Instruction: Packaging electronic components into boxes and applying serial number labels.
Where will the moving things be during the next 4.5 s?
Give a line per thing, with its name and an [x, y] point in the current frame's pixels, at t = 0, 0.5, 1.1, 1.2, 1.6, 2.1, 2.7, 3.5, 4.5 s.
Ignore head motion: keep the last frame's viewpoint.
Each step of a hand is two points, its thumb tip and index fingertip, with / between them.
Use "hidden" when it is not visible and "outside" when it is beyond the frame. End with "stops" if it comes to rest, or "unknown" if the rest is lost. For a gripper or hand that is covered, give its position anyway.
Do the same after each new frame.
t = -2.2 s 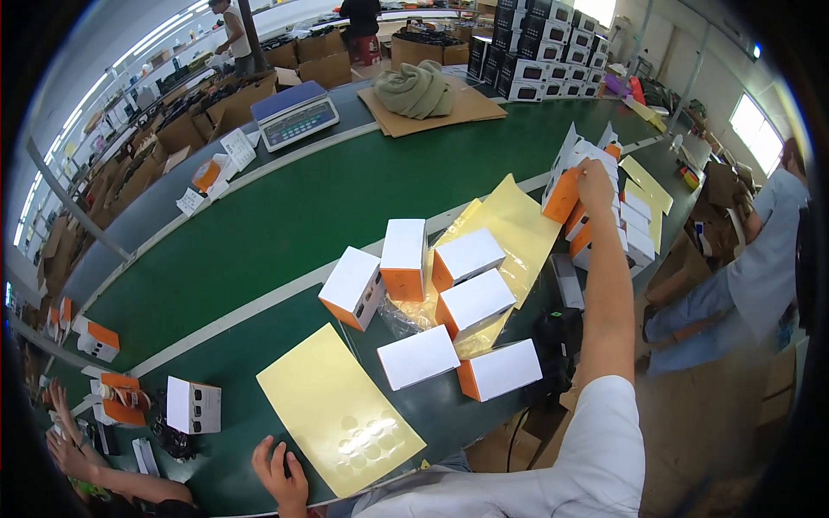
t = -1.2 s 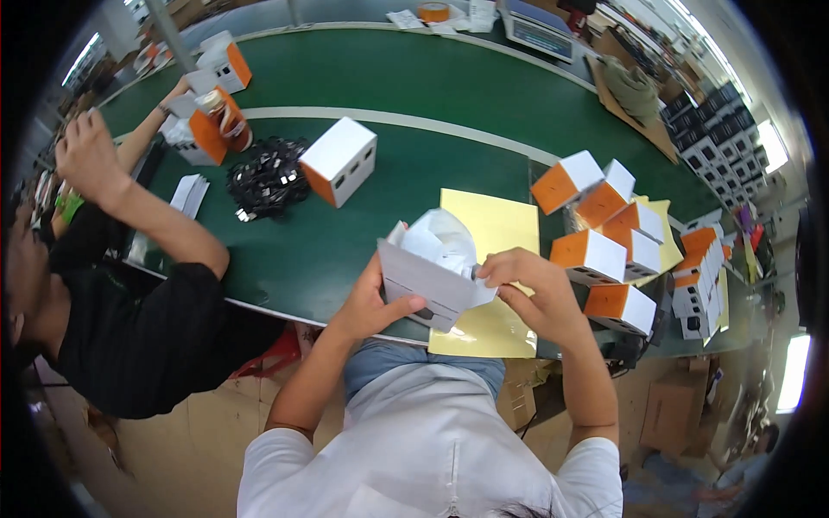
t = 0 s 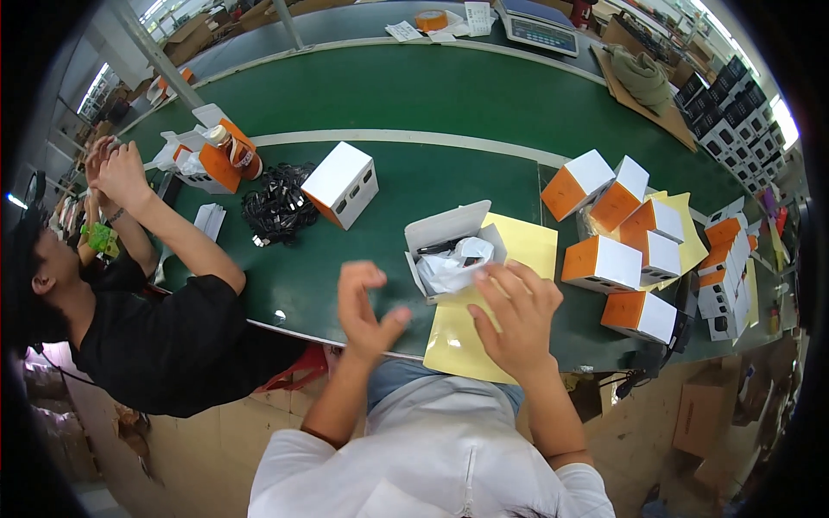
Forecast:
white and orange product box: [455, 263] [468, 246] [434, 250] [451, 254] [465, 258] [463, 263] [465, 257] [467, 248] [463, 244]
left hand: [414, 317]/[381, 276] [479, 316]/[473, 269] [414, 282]/[416, 267] [414, 269]/[417, 259] [442, 251]/[456, 221] [441, 251]/[457, 227] [454, 242]/[469, 227] [466, 243]/[477, 228] [460, 239]/[468, 209]
right hand: [475, 309]/[480, 278] [515, 274]/[528, 249] [465, 262]/[463, 259] [473, 261]/[476, 245] [479, 261]/[479, 215] [479, 262]/[470, 236] [486, 234]/[474, 224] [492, 215]/[479, 201] [485, 230]/[477, 206]

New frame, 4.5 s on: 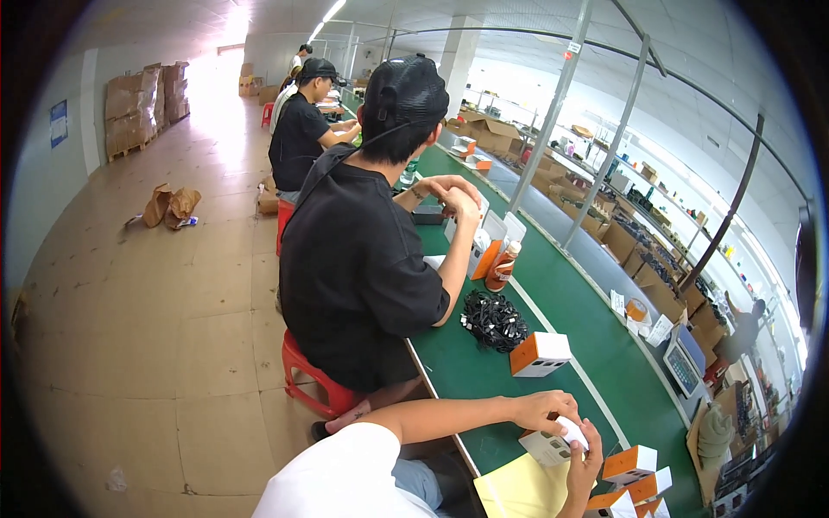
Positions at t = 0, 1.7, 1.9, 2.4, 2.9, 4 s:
left hand: [562, 434]/[579, 424] [561, 432]/[576, 428] [564, 428]/[579, 424] [553, 435]/[571, 426] [559, 427]/[569, 423] [557, 439]/[563, 419]

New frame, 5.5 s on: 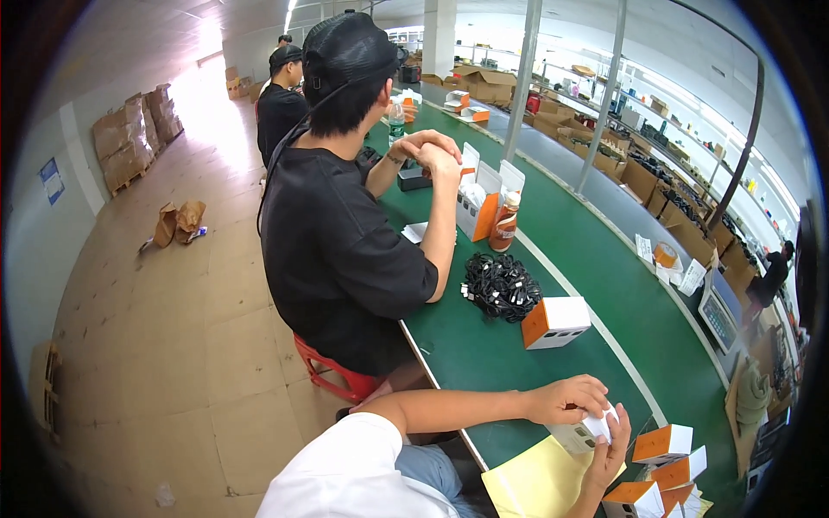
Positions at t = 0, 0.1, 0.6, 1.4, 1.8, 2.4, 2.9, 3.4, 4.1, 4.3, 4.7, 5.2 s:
left hand: [582, 414]/[598, 417] [584, 415]/[600, 415] [592, 416]/[605, 417] [584, 422]/[603, 410] [580, 424]/[598, 409] [572, 412]/[581, 391] [567, 412]/[577, 397] [567, 420]/[587, 398] [559, 431]/[596, 392] [565, 430]/[594, 383] [577, 428]/[592, 396] [580, 410]/[597, 406]
right hand: [602, 439]/[609, 415] [601, 439]/[610, 416] [606, 434]/[616, 411] [596, 432]/[612, 410] [587, 434]/[607, 413] [586, 438]/[605, 416] [585, 441]/[602, 419] [581, 442]/[598, 419] [591, 440]/[604, 419] [632, 424]/[622, 410] [592, 429]/[631, 411] [595, 435]/[618, 412]

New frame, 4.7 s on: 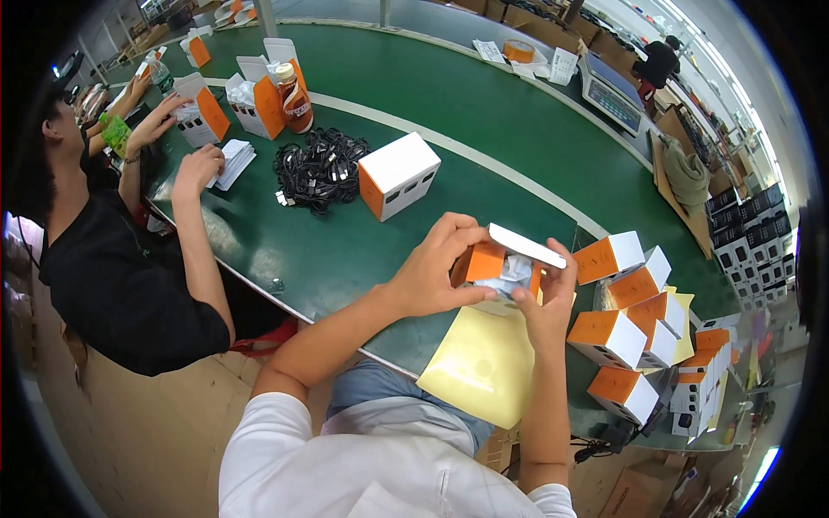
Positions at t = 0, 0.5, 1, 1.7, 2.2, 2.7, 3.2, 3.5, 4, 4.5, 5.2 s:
white and orange product box: [503, 272] [502, 272] [496, 271] [488, 274] [489, 274] [485, 277] [481, 274] [468, 280] [471, 281] [472, 285] [478, 288]
left hand: [491, 292]/[490, 246] [482, 272]/[501, 259] [476, 319]/[483, 292] [462, 292]/[467, 276] [461, 292]/[463, 262] [464, 299]/[460, 286] [467, 313]/[472, 291] [449, 306]/[453, 299] [442, 299]/[439, 278] [441, 304]/[438, 290] [445, 298]/[475, 286]
right hand: [511, 286]/[551, 241] [520, 287]/[535, 247] [496, 294]/[524, 266] [500, 291]/[512, 260] [494, 297]/[503, 264] [502, 283]/[504, 255] [494, 286]/[501, 255] [478, 301]/[486, 264] [480, 308]/[484, 269] [478, 316]/[483, 273] [485, 313]/[480, 281]

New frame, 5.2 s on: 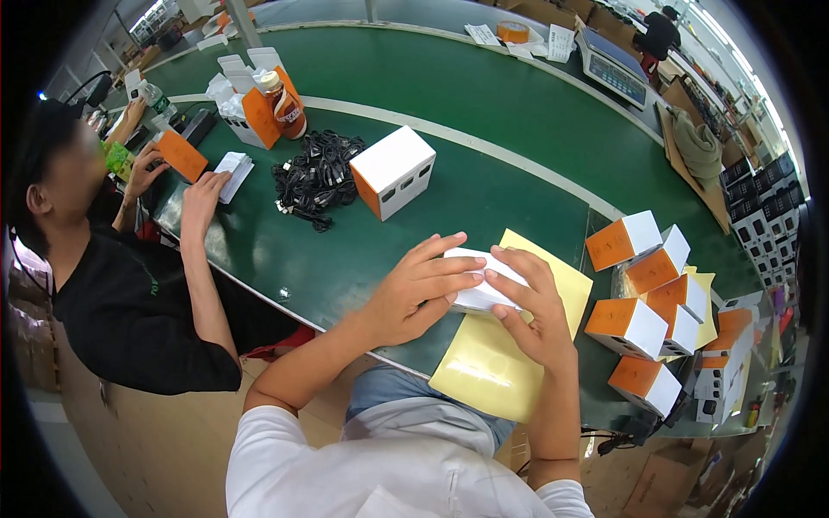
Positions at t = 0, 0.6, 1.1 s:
left hand: [451, 295]/[482, 281] [458, 313]/[451, 291] [462, 313]/[454, 296]

